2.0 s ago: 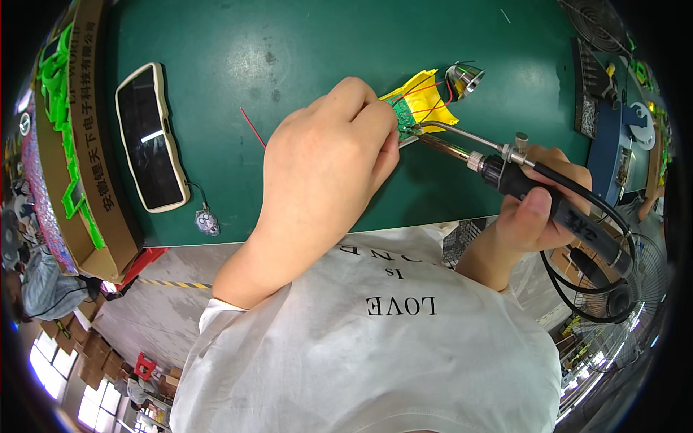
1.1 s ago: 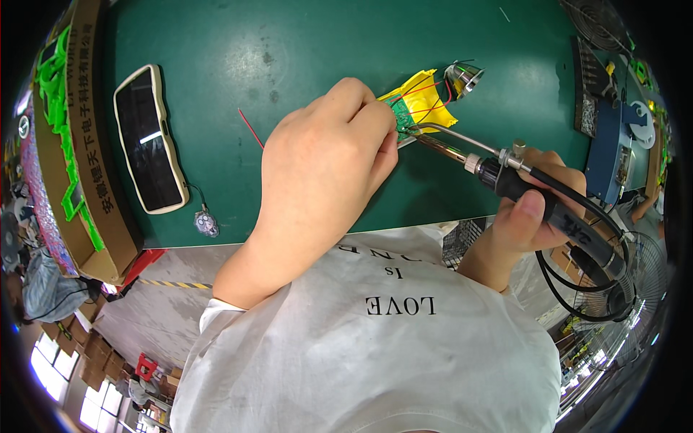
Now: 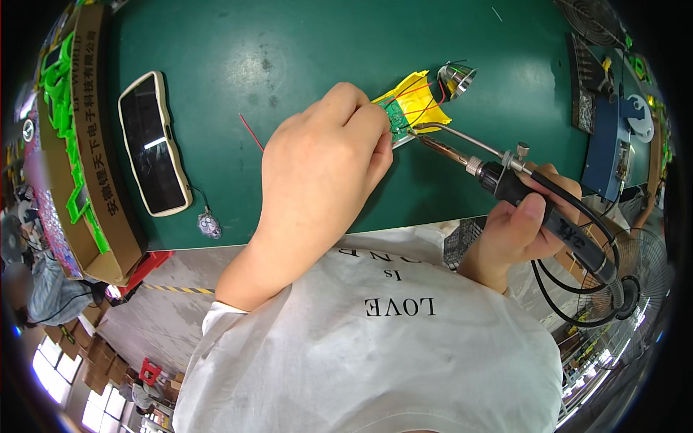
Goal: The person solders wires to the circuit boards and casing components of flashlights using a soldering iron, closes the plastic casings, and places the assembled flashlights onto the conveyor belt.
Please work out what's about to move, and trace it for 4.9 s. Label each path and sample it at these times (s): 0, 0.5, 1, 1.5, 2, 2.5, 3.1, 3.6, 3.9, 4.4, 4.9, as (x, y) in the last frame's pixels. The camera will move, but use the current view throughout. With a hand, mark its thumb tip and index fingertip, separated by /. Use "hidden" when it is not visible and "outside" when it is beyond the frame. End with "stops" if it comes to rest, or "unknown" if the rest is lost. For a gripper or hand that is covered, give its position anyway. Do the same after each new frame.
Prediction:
soldering iron with solder feed tube: (513, 189) (537, 180) (568, 176) (568, 188) (561, 178) (582, 196) (577, 195) (569, 202) (573, 205) (577, 209) (531, 122)
yellow flashlight half with battery and circuit board: (397, 115) (387, 120) (352, 161) stops
green flashlight casing with solar panel: hidden hidden hidden (92, 219) (84, 195) (256, 101) (352, 71) (360, 60) (358, 82) stops
left hand: (367, 136)/(369, 132) (360, 137)/(364, 129) (79, 221)/(66, 206) (61, 227)/(58, 222) (112, 223)/(104, 211) (238, 152)/(220, 116) (408, 133)/(412, 102) (412, 119)/(407, 98) (413, 117)/(405, 102) (370, 176)/(366, 167) (290, 140)/(286, 130)
right hand: (530, 200)/(539, 173) (566, 199)/(563, 178) (588, 189)/(578, 170) (589, 207)/(581, 184) (589, 199)/(580, 176) (605, 227)/(594, 193) (599, 219)/(590, 191) (588, 225)/(581, 199) (591, 228)/(584, 202) (598, 233)/(588, 204) (558, 142)/(545, 106)

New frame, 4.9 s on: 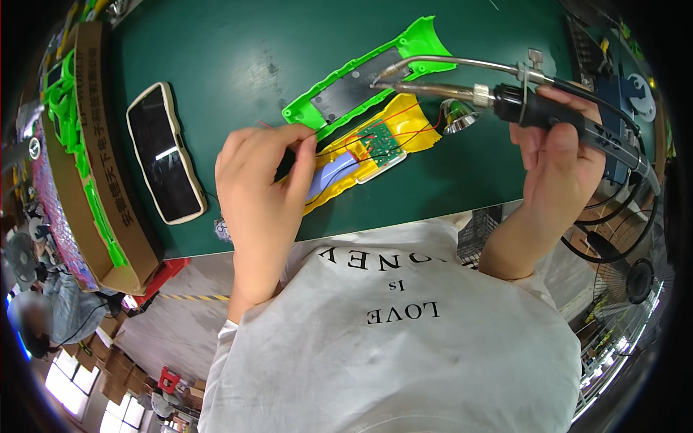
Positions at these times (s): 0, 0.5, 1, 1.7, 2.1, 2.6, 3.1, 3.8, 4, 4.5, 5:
soldering iron with solder feed tube: (536, 110) (454, 88) (442, 92) (439, 91) (438, 91) (432, 92) (425, 95) (558, 60) (552, 65) (534, 56) (533, 66)
left hand: (304, 142)/(300, 133) (306, 138)/(304, 130) (309, 137)/(305, 131) (311, 134)/(307, 125) (316, 123)/(312, 116) unknown
right hand: (563, 129)/(549, 94) (459, 79)/(456, 66) (436, 85)/(445, 71) unknown

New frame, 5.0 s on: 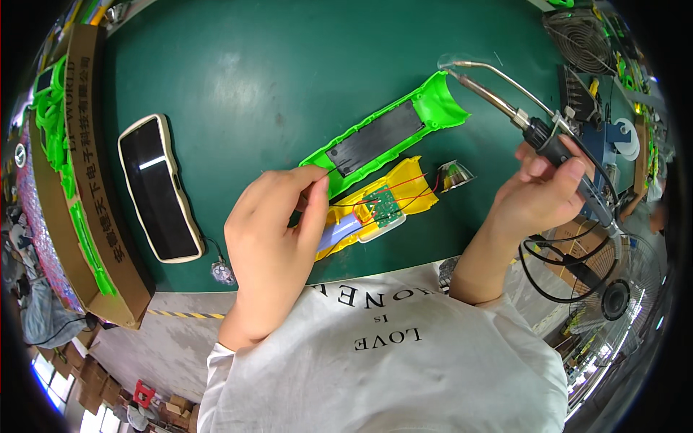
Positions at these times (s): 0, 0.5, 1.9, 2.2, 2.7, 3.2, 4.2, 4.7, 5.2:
soldering iron with solder feed tube: (547, 143) (539, 150) (441, 175) (434, 175) (429, 178) (428, 178) (440, 173) (440, 173) (436, 176)
left hand: (318, 184)/(315, 178) (317, 187)/(314, 184) (308, 192)/(302, 186) (306, 194)/(301, 187) (310, 196)/(297, 198) (306, 198)/(299, 192) (305, 194)/(304, 190) (307, 194)/(306, 189) unknown
right hand: (578, 161)/(561, 135) (570, 159)/(555, 140) (457, 171)/(456, 155) (435, 168)/(450, 153) (427, 169)/(442, 154) (432, 173)/(442, 158) (455, 165)/(451, 153) (456, 165)/(451, 154) (450, 170)/(447, 158)

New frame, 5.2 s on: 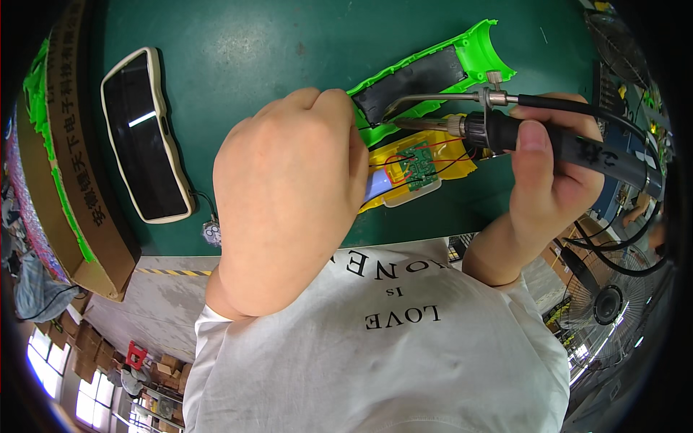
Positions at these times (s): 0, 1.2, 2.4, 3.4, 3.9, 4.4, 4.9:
soldering iron with solder feed tube: (507, 131) (511, 130) (564, 115) (563, 90) (562, 88) (561, 87) (560, 82)
right hand: (526, 126)/(521, 112) (529, 118)/(524, 109) (600, 125)/(576, 102) (599, 113)/(576, 83) unknown

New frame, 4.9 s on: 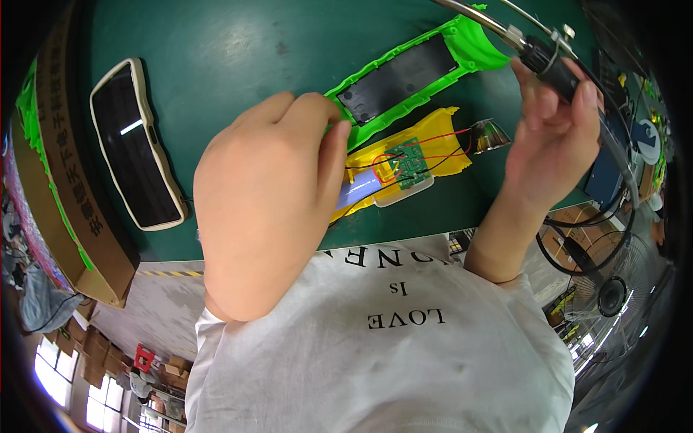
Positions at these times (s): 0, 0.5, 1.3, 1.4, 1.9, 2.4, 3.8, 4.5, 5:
soldering iron with solder feed tube: (551, 69) (519, 46) (564, 98) (562, 100) (601, 177) (519, 140) (482, 126) (481, 123) (535, 138)
green flashlight casing with solar panel: (402, 78) (382, 80) (348, 83) (334, 78) stops
left hand: (328, 129)/(322, 120) (398, 150)/(402, 124) (365, 126)/(371, 122) (366, 127)/(365, 124) (363, 117)/(354, 120) (344, 120)/(336, 117) unknown
right hand: (589, 89)/(555, 46) (546, 48)/(514, 26) (594, 120)/(580, 88) (593, 120)/(577, 87) (623, 200)/(621, 167) (532, 140)/(537, 123) (474, 124)/(487, 96) (486, 115)/(499, 97) (563, 133)/(564, 100)

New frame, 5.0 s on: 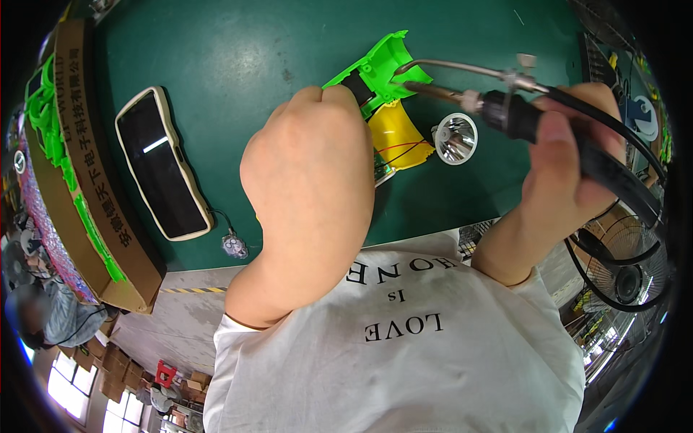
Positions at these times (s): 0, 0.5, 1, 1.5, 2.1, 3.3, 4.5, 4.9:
soldering iron with solder feed tube: (527, 121) (541, 68) (553, 70) (551, 67) (561, 71) (547, 148) (558, 156) (578, 163)
yellow flashlight half with battery and circuit board: (381, 160) (381, 160) (381, 160) (381, 160) (386, 189) hidden hidden hidden
green flashlight casing with solar panel: (346, 84) (346, 84) (346, 84) (352, 107) (364, 167) hidden hidden hidden
left hand: (340, 123)/(331, 122) (339, 120)/(331, 122) (357, 116)/(345, 119) (327, 131)/(313, 102) (362, 195)/(358, 144) unknown
right hand: (549, 113)/(547, 86) (560, 67)/(560, 63) (574, 74)/(563, 67) (570, 66)/(564, 63) (582, 76)/(575, 70) (543, 137)/(539, 145) (551, 146)/(548, 147) (584, 164)/(578, 154)

